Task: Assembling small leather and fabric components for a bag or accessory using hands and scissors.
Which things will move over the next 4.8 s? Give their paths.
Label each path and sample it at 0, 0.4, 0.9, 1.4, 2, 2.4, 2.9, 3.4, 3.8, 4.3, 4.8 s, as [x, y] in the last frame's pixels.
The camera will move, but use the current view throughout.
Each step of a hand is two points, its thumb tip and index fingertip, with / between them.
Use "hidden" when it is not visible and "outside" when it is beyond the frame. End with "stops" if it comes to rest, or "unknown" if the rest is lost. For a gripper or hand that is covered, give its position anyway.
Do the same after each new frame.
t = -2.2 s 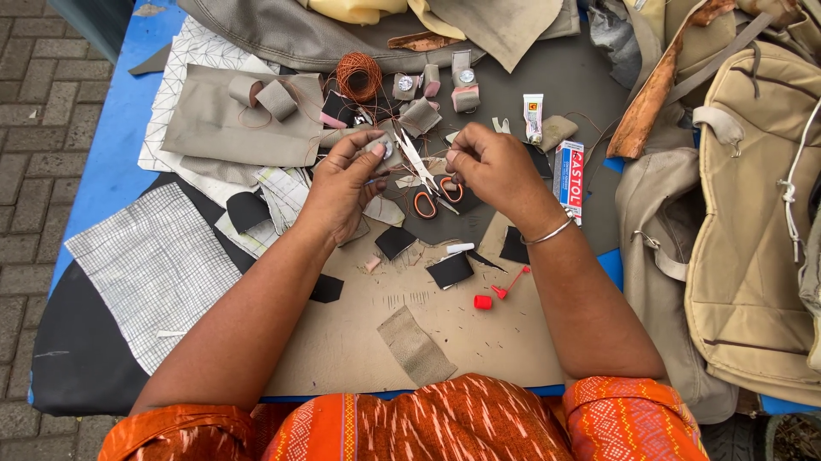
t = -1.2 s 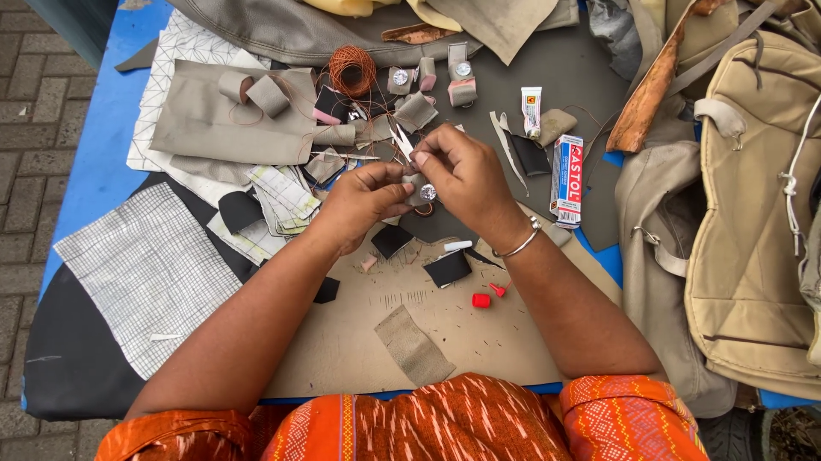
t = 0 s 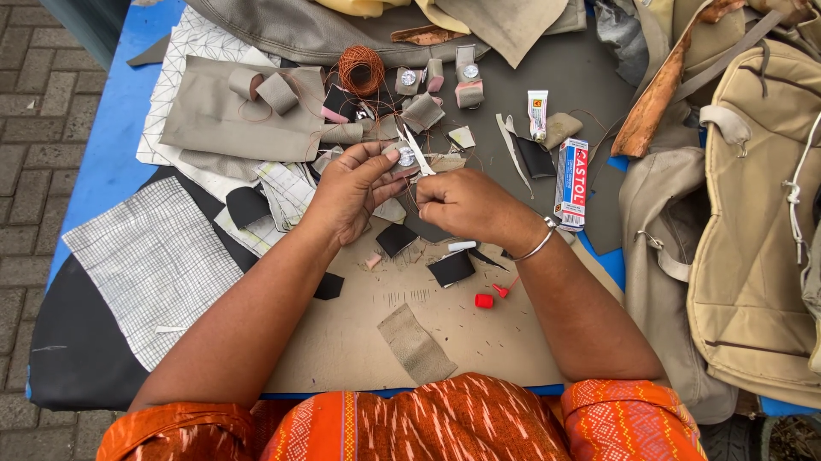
grey leather loop with silver button: [403, 159] [395, 154] [408, 175] [396, 167] [392, 150] [380, 139] [399, 165] [400, 169] [394, 151] [386, 151] [384, 151]
needle with thin brown thread: [414, 183] [417, 184] [440, 156] [398, 155] [389, 177] [397, 174] [426, 155] [406, 158] [393, 167] [397, 171] [418, 160]
left hand: [396, 150]/[396, 145] [391, 148]/[390, 143] [407, 169]/[407, 159] [402, 162]/[401, 158] [378, 145]/[381, 144] [370, 135]/[369, 135] [405, 164]/[398, 145] [391, 163]/[399, 157] [382, 144]/[384, 142] [380, 142]/[377, 144] [385, 142]/[377, 132]
right hand: [426, 208]/[426, 213] [428, 199]/[421, 204] [446, 158]/[445, 165] [403, 158]/[404, 158] [391, 182]/[394, 182] [401, 178]/[406, 177] [435, 156]/[439, 153] [413, 170]/[410, 164] [401, 177]/[395, 170] [406, 171]/[401, 171] [421, 162]/[423, 159]

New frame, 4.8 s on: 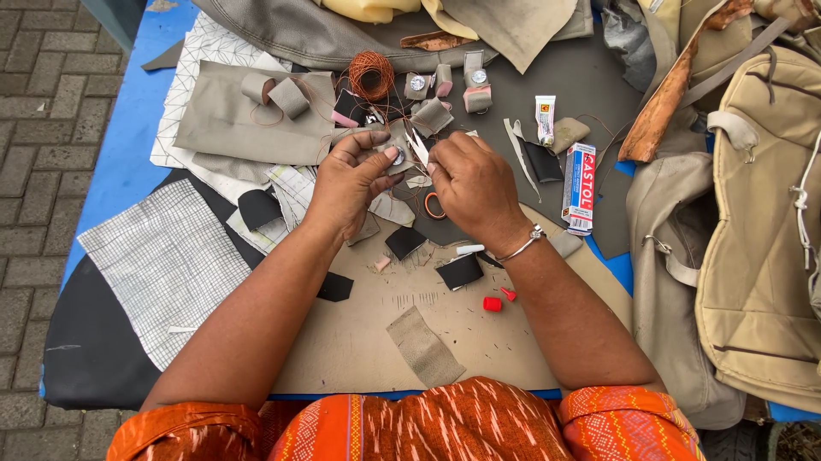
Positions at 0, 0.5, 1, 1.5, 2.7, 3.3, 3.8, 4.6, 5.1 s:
grey leather loop with silver button: [394, 155] [413, 178] [411, 177] [398, 142] [417, 146] [411, 142] [408, 143] [417, 158] [417, 146]
needle with thin brown thread: [428, 164] [431, 159] [415, 167] [416, 160] [428, 145] [434, 147] [431, 152] [424, 149] [416, 152]
left hand: [396, 146]/[387, 136] [422, 179]/[418, 160] [413, 178]/[414, 163] [386, 146]/[388, 140] [414, 141]/[414, 135] [414, 146]/[401, 127] [411, 144]/[411, 121] [429, 171]/[419, 144] [408, 143]/[411, 135]
right hand: [431, 166]/[433, 163] [434, 159]/[437, 154] [422, 174]/[417, 167] [424, 166]/[418, 163] [432, 149]/[437, 146] [440, 149]/[442, 143] [437, 154]/[438, 150] [429, 154]/[429, 151] [425, 159]/[419, 154]

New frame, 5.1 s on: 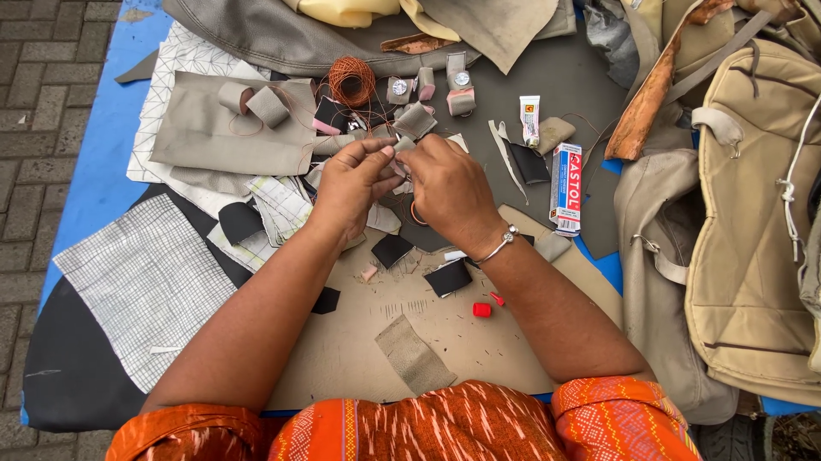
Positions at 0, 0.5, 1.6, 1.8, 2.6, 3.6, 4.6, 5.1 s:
needle with thin brown thread: [399, 159] [399, 162] [456, 130] [472, 118] [452, 115] [461, 115] [412, 131] [412, 143]
left hand: [391, 150]/[394, 141] [376, 137]/[382, 134] [396, 147]/[396, 138] [392, 149]/[392, 138] [387, 146]/[388, 140] [392, 163]/[390, 143] [384, 136]/[386, 132] [390, 140]/[396, 141]
right hand: [409, 166]/[402, 161] [405, 166]/[402, 163] [467, 127]/[464, 128] [487, 113]/[483, 115] [476, 110]/[470, 115] [490, 106]/[487, 113] [413, 161]/[414, 120] [418, 147]/[412, 143]

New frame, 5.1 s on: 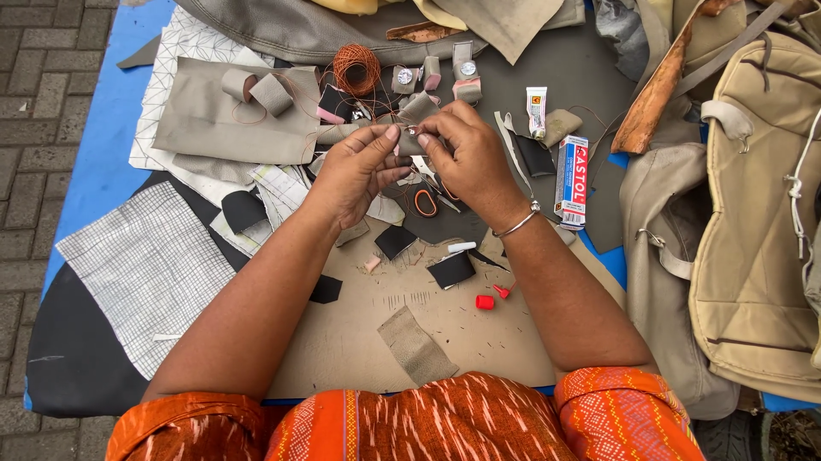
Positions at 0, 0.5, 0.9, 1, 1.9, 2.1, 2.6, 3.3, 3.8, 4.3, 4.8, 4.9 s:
grey leather loop with silver button: [405, 140] [398, 150] [396, 148] [394, 148] [393, 148] [393, 148] [391, 147] [402, 151] [400, 152] [390, 149] stops
right hand: [424, 135]/[418, 132] [421, 142]/[419, 141] [422, 141]/[420, 137] [422, 143]/[419, 129] [419, 134]/[411, 119] [420, 132]/[416, 111] [416, 146]/[413, 138] [427, 128]/[423, 117] [424, 151]/[422, 144] [421, 145]/[423, 145] [423, 150]/[425, 154] [422, 151]/[425, 154]

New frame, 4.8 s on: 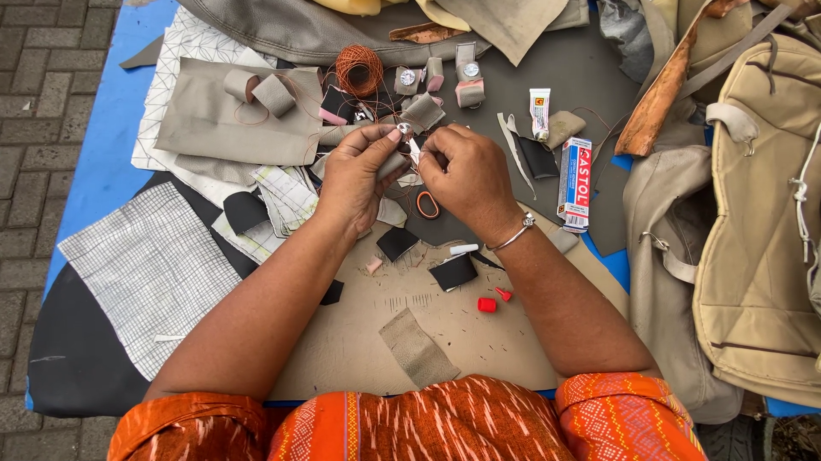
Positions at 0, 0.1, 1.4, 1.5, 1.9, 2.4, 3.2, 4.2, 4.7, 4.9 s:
grey leather loop with silver button: [395, 152] [395, 153] [397, 155] [396, 155] [396, 157] [402, 160] [405, 150] [403, 107] [406, 116] [406, 117]
needle with thin brown thread: [419, 145] [419, 145] [420, 145] [425, 143] [429, 132] [423, 145] [421, 141] [417, 106] stops
left hand: [398, 130]/[395, 128] [398, 130]/[395, 128] [400, 134]/[399, 131] [399, 132]/[398, 130] [401, 136]/[402, 129] [408, 140]/[411, 134] [407, 132]/[407, 128] [399, 89]/[395, 81] [405, 96]/[401, 86] [408, 99]/[403, 90]
right hand: [426, 153]/[428, 156] [425, 154]/[428, 157] [427, 151]/[428, 153] [429, 149]/[436, 151] [437, 133]/[440, 138] [426, 145]/[422, 145] [427, 146]/[424, 143] [421, 109]/[421, 108] stops

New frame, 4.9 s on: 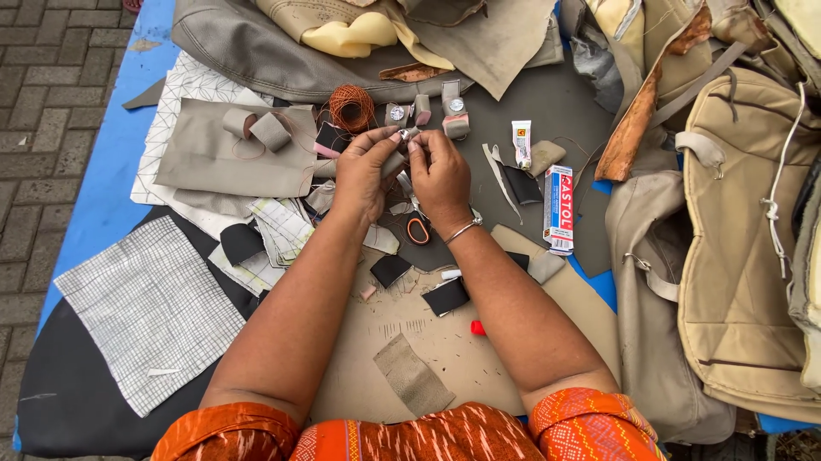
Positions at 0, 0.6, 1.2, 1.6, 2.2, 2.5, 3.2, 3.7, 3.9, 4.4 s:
right hand: [414, 144]/[415, 144] [413, 145]/[414, 147] [415, 146]/[418, 149] [416, 144]/[417, 146] [413, 147]/[408, 142] [413, 145]/[407, 138] [414, 145]/[419, 124] [410, 144]/[408, 139] stops

